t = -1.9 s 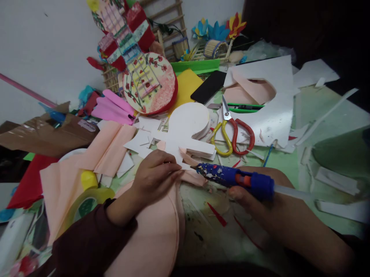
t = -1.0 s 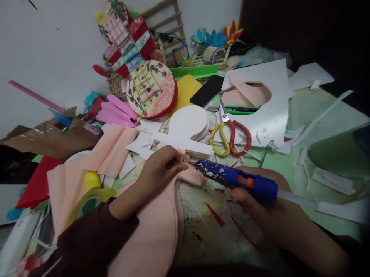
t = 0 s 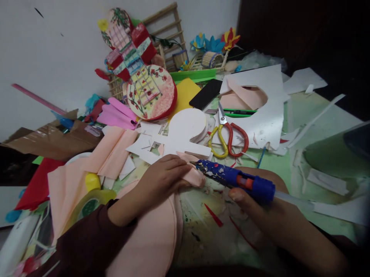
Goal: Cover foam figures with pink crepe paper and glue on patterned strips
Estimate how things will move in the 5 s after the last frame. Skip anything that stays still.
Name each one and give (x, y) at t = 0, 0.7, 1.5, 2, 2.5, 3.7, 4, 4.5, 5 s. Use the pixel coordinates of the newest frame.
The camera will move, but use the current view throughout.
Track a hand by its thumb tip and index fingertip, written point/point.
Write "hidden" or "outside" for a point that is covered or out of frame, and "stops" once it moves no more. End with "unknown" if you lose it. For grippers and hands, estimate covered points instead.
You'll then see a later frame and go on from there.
blue hot glue gun: (238, 179) (239, 171) (237, 168) (238, 167) (239, 161) (259, 197) (245, 188) (239, 187) (240, 185)
guitar-shaped foam figure with pink crepe paper: (165, 189) (160, 194) (147, 209) (151, 206) hidden (134, 221) (149, 189) (149, 197) (155, 192)
left hand: (192, 183)/(192, 175) (195, 184)/(188, 174) (184, 245)/(178, 205) (169, 257)/(160, 235) unknown
right hand: (222, 186)/(234, 197) (232, 181)/(237, 184) (230, 176)/(236, 185) (232, 175)/(229, 177) (237, 159)/(227, 153) (292, 202)/(242, 192) (263, 190)/(234, 178) (252, 186)/(224, 190) (252, 182)/(227, 188)

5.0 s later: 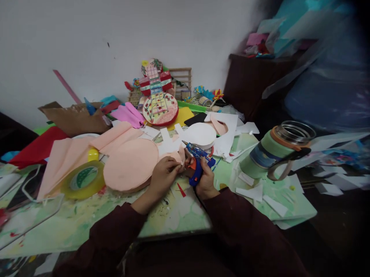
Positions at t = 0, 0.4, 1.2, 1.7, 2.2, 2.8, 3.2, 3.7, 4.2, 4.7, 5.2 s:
left hand: (179, 166)/(182, 167) (180, 165)/(177, 161) (177, 164)/(177, 162) (175, 160)/(173, 161) (179, 164)/(178, 164) (178, 162)/(177, 160) (177, 160)/(181, 159) (178, 163)/(180, 164) (174, 165)/(181, 162) (173, 164)/(182, 161) (173, 165)/(180, 158)
right hand: (203, 156)/(192, 163) (201, 157)/(192, 161) (202, 157)/(192, 162) (202, 157)/(193, 161) (201, 157)/(192, 162) (196, 161)/(192, 157) (197, 160)/(192, 155) (198, 160)/(191, 161) (199, 159)/(192, 158) (200, 158)/(193, 157) (202, 158)/(193, 158)

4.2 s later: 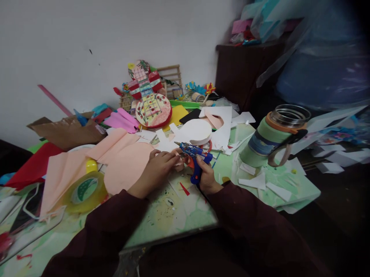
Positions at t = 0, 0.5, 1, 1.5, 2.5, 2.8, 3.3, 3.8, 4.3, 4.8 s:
blue hot glue gun: (195, 156) (196, 156) (197, 155) (198, 155) (203, 181) (202, 187) (203, 192) stops
left hand: (174, 165)/(180, 161) (173, 164)/(181, 160) (173, 165)/(179, 158) (175, 164)/(180, 157) (164, 159)/(168, 158) (163, 162)/(172, 164) (173, 174)/(183, 168) (178, 171)/(186, 162) (175, 165)/(179, 160) (176, 167)/(179, 161)
right hand: (197, 155)/(191, 156) (199, 155)/(191, 154) (200, 154)/(191, 155) (201, 153)/(192, 158) (200, 186)/(203, 184) (210, 194)/(207, 190) (187, 160)/(188, 150) (174, 144)/(177, 146) (172, 145)/(175, 146) (169, 146)/(171, 146)

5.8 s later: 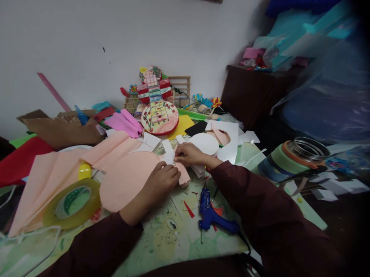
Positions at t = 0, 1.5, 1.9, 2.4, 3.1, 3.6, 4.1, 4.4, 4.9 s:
guitar-shaped foam figure with pink crepe paper: (156, 167) (157, 171) (158, 171) (158, 171) (158, 172) (158, 170) (150, 153) (126, 123) (126, 137)
left hand: (179, 176)/(178, 177) (183, 187)/(185, 181) (186, 185)/(186, 184) (187, 186)/(185, 185) (183, 191)/(191, 185) (185, 190)/(191, 182) (166, 163)/(176, 151) (111, 110)/(94, 81) (124, 120)/(120, 93)
right hand: (174, 160)/(176, 158) (174, 160)/(176, 157) (175, 160)/(177, 158) (175, 161)/(177, 158) (188, 165)/(186, 159) (203, 177)/(196, 162) (202, 152)/(200, 135) (221, 129)/(227, 109) (160, 137)/(149, 118)

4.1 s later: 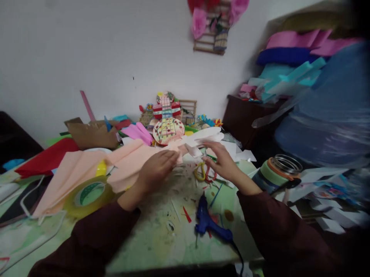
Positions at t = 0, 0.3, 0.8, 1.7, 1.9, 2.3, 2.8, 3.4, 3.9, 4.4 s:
guitar-shaped foam figure with pink crepe paper: (162, 155) (156, 131) (151, 141) (154, 143) (157, 143) (157, 138) (154, 133) (150, 138) (144, 122) (155, 129)
left hand: (173, 165)/(181, 156) (146, 123)/(139, 105) (153, 129)/(152, 113) (155, 138)/(154, 124) (155, 139)/(157, 124) (150, 135)/(147, 119) (150, 135)/(146, 118) (143, 134)/(138, 118) (111, 115)/(99, 105) (126, 120)/(110, 107)
right hand: (202, 159)/(201, 146) (214, 139)/(216, 128) (172, 144)/(167, 129) (170, 150)/(168, 140) (173, 150)/(171, 140) (185, 155)/(180, 142) (145, 157)/(153, 134) (156, 143)/(162, 128) (166, 133)/(186, 123) (165, 135)/(167, 140)

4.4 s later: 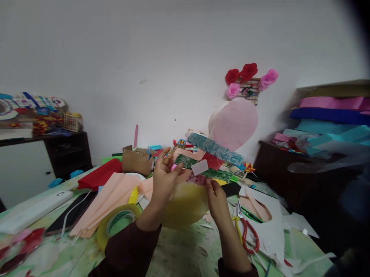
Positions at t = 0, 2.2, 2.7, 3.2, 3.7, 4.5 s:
guitar-shaped foam figure with pink crepe paper: (199, 171) (188, 201) (196, 228) (179, 250) (179, 259) (174, 270)
left hand: (183, 162)/(170, 148) (179, 174)/(186, 171) (192, 174)/(195, 166) (207, 204)/(207, 197) (214, 243)/(210, 238) (206, 258)/(207, 251)

